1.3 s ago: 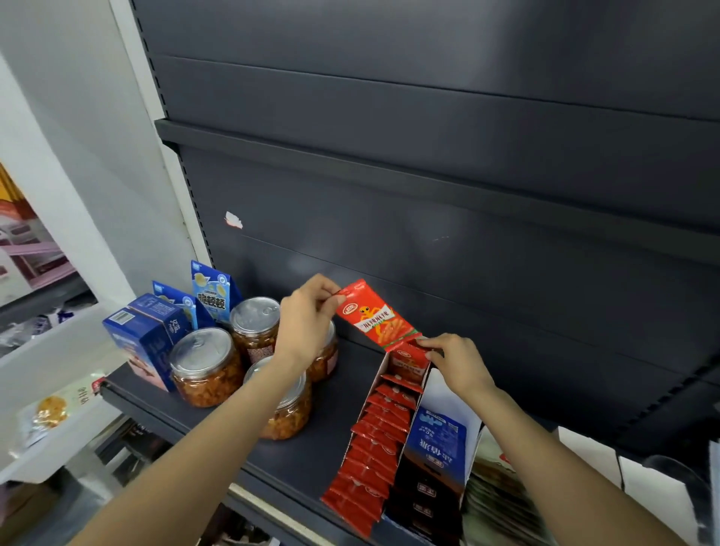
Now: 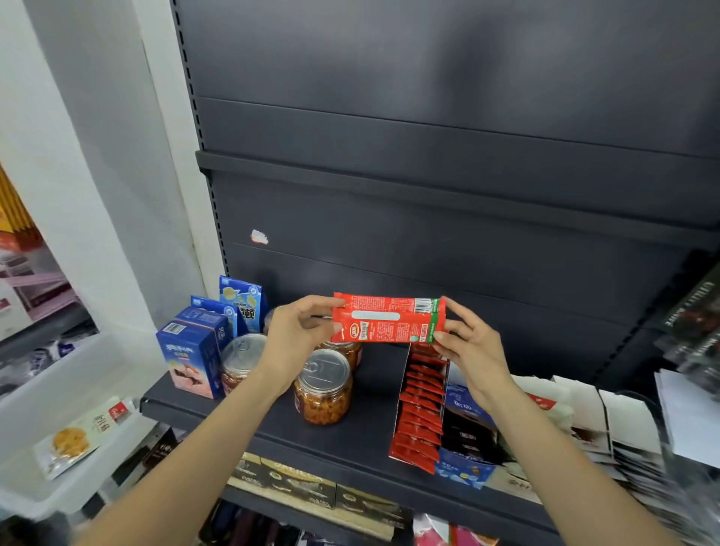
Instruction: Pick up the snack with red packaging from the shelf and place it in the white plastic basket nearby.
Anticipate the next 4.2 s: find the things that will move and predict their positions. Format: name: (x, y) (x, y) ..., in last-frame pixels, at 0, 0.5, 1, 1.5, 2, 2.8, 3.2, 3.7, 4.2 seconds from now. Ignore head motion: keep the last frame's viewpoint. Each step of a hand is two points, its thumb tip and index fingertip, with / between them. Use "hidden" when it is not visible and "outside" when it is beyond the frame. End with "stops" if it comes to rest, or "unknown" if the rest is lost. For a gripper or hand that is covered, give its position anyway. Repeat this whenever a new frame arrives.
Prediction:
red snack packet: (388, 320) (392, 329) (400, 325) (421, 342) (431, 355) (426, 352) stops
red snack packet: (436, 332) (436, 332) (436, 332) (436, 332) (436, 332) (434, 325) (429, 309) (416, 285) (423, 303)
left hand: (341, 325)/(344, 301) (342, 322)/(350, 308) (371, 314)/(370, 311) (399, 328)/(402, 330) (432, 352)/(422, 349) (416, 307)/(418, 305) (407, 284)/(404, 285) (368, 273)/(369, 271) (368, 294)/(371, 278)
right hand: (434, 332)/(441, 299) (441, 330)/(435, 321) (454, 335)/(453, 323) (446, 334)/(441, 326) (446, 325)/(441, 322) (447, 327)/(441, 326) (446, 325)/(441, 326) (457, 289)/(437, 310) (464, 313)/(460, 302)

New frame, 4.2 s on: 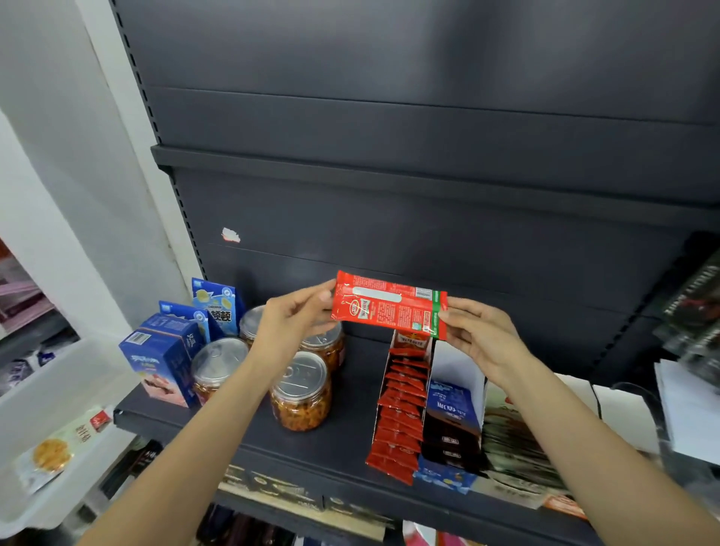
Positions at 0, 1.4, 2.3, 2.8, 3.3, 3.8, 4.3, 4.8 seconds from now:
red snack packet: (389, 305) (404, 321) (415, 346) stops
red snack packet: (411, 339) hidden (413, 325) (416, 328) (423, 316) (427, 293) (424, 304) (416, 302)
left hand: (330, 297)/(335, 279) (375, 302)/(373, 301) (407, 341)/(406, 344) (423, 356)/(413, 348) (410, 358)/(406, 345) (377, 302)/(382, 308) (375, 312)/(369, 285) (366, 310)/(357, 279)
right hand: (438, 313)/(435, 299) (441, 321)/(435, 311) (429, 307)/(427, 309) (437, 310)/(437, 313) (449, 295)/(449, 297) (474, 283)/(470, 284) (475, 301)/(471, 284) (468, 305)/(470, 280)

